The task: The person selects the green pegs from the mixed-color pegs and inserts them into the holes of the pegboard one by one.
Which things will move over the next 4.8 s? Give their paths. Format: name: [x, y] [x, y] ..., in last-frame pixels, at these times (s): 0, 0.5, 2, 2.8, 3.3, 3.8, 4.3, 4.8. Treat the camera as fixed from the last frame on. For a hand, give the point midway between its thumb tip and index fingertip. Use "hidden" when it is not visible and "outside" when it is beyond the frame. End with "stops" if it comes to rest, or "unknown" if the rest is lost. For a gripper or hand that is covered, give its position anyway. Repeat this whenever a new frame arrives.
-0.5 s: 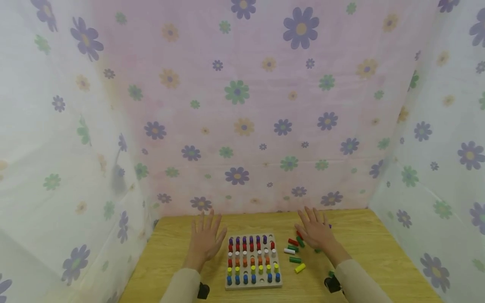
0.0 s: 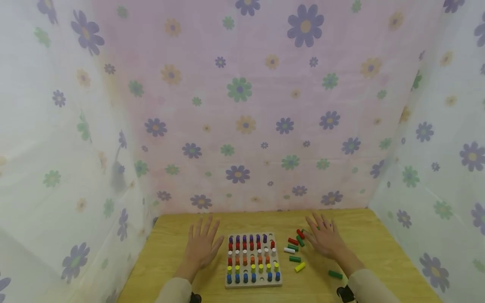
left hand: [216, 229] [216, 234] [215, 255] [220, 258] [222, 259] stops
right hand: [300, 225] [303, 229] [320, 239] [326, 253] [327, 260] [330, 266] [333, 270] [332, 272]

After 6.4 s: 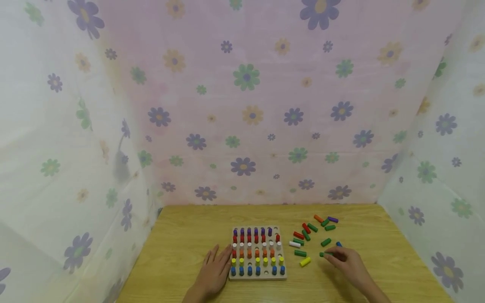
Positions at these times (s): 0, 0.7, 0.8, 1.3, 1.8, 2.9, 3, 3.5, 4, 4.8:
green cylindrical peg: [325, 254] [314, 248] [313, 247] [304, 243] [294, 242] [274, 237] [273, 236] [267, 234] [257, 231] [242, 223]
right hand: [318, 254] [307, 248] [305, 247] [296, 244] [289, 241] [268, 236] [266, 236] [260, 235] [249, 232] [235, 223]

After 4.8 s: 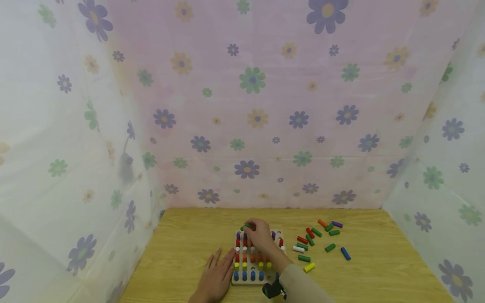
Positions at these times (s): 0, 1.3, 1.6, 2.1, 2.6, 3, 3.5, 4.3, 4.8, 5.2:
right hand: [238, 226] [235, 228] [234, 231] [234, 232] [232, 228] [232, 228] [236, 224] [254, 234] [265, 243] [275, 248]

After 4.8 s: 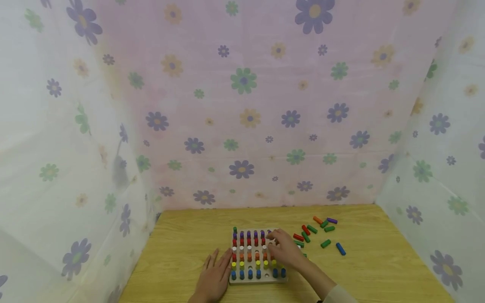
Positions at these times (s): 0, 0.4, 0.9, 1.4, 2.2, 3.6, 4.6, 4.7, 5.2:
right hand: [261, 241] [271, 246] [291, 250] [316, 245] [322, 244] [314, 233] [313, 239] stops

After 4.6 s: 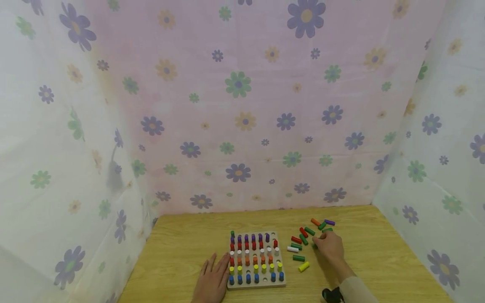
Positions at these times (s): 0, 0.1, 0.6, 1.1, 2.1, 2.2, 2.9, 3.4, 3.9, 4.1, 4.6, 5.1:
green cylindrical peg: [317, 243] [317, 244] [318, 245] [316, 242] [307, 237] [305, 237] [293, 236] [284, 235] [272, 235] [269, 234] [260, 232] [251, 230]
right hand: [311, 241] [312, 240] [315, 241] [312, 239] [302, 236] [300, 235] [290, 234] [279, 233] [268, 232] [264, 232] [254, 231] [245, 230]

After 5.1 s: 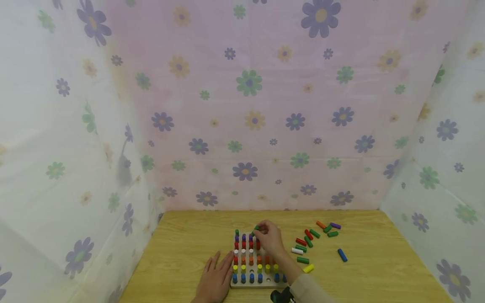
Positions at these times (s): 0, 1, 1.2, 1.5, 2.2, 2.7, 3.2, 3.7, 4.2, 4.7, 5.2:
green cylindrical peg: [255, 230] [249, 229] [247, 228] [247, 228] [247, 230] stops
right hand: [250, 229] [243, 227] [241, 227] [240, 227] [239, 230] [239, 230] [238, 230] [244, 226] [256, 236] [272, 242] [292, 250]

